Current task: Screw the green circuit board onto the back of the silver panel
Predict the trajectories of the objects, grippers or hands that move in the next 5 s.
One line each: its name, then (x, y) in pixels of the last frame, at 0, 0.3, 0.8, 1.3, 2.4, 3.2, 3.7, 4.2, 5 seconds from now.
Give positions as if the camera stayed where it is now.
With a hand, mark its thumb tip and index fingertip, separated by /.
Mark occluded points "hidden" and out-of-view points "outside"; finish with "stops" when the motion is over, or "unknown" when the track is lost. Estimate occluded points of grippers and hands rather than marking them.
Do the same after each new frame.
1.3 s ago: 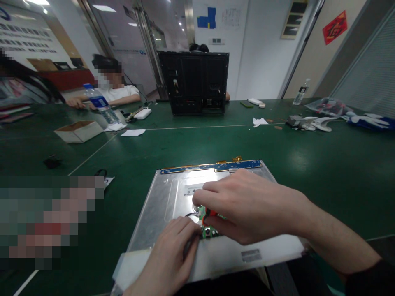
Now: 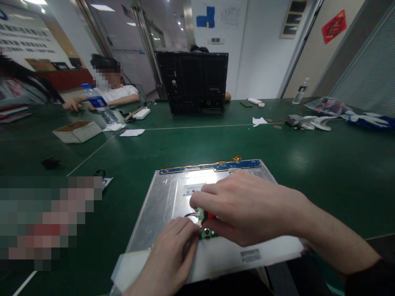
right hand: (210, 221)/(205, 216) (209, 229)/(205, 218) (206, 224)/(204, 216) (211, 223)/(206, 218) (215, 229)/(207, 220) (213, 223)/(206, 216) (216, 228)/(208, 219) (214, 228)/(206, 217) (215, 224)/(207, 218)

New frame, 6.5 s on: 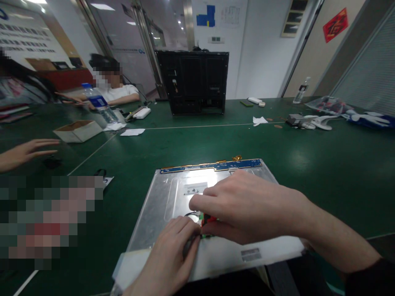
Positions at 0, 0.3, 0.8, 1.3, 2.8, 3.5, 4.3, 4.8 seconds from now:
right hand: (207, 225)/(204, 216) (216, 229)/(207, 221) (209, 230)/(204, 218) (205, 229)/(204, 217) (217, 227)/(205, 219) (213, 224)/(204, 218) (206, 228)/(205, 216) (212, 225)/(208, 219)

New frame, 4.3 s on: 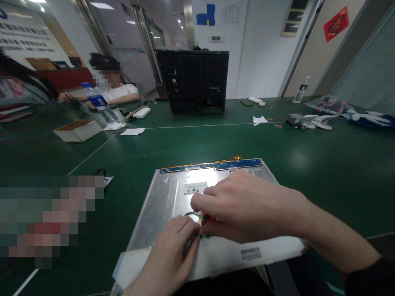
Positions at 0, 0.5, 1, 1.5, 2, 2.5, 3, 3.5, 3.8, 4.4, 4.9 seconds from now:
right hand: (206, 227)/(205, 216) (212, 225)/(208, 219) (204, 233)/(205, 216) (210, 225)/(209, 220) (199, 227)/(203, 219) (198, 236)/(201, 220) (202, 232)/(199, 217) (206, 233)/(201, 220) (203, 226)/(201, 217) (202, 226)/(201, 217) (198, 232)/(203, 219)

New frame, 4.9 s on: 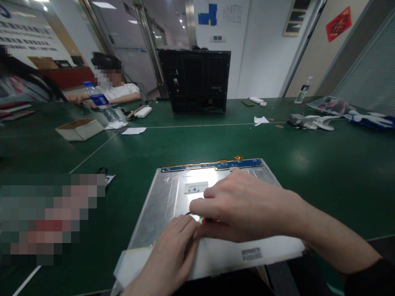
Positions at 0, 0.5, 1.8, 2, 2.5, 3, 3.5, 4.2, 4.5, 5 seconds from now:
right hand: (199, 231)/(204, 219) (200, 237)/(199, 218) (198, 242)/(202, 220) (201, 227)/(204, 218) (199, 234)/(204, 216) (209, 226)/(203, 218) (209, 228)/(203, 220) (210, 230)/(201, 221) (201, 229)/(206, 219) (200, 235)/(202, 218)

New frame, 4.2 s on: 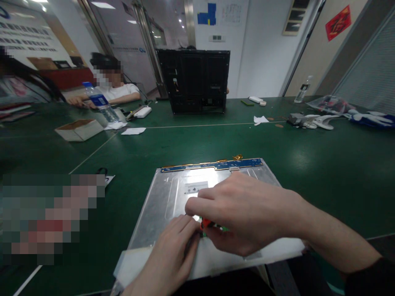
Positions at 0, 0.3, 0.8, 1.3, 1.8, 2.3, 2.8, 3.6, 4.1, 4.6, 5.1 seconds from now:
red and black screwdriver: (207, 223) (208, 220) (208, 218) stops
right hand: (209, 230)/(201, 221) (200, 229)/(205, 219) (200, 236)/(202, 218) (203, 234)/(202, 215) (211, 224)/(202, 215) (208, 224)/(204, 216) (206, 223)/(204, 214) (206, 231)/(201, 215) (207, 227)/(202, 215) (210, 226)/(199, 215) (206, 225)/(199, 215)

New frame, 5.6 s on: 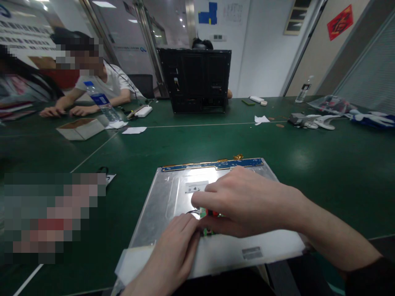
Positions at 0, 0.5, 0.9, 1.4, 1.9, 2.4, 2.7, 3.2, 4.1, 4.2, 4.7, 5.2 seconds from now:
right hand: (204, 223)/(203, 212) (199, 229)/(202, 209) (202, 233)/(203, 212) (203, 234)/(201, 213) (202, 235)/(201, 212) (202, 232)/(201, 212) (204, 232)/(200, 212) (205, 230)/(200, 212) (206, 225)/(202, 211) (210, 226)/(202, 214) (210, 227)/(205, 216) (210, 229)/(203, 217)

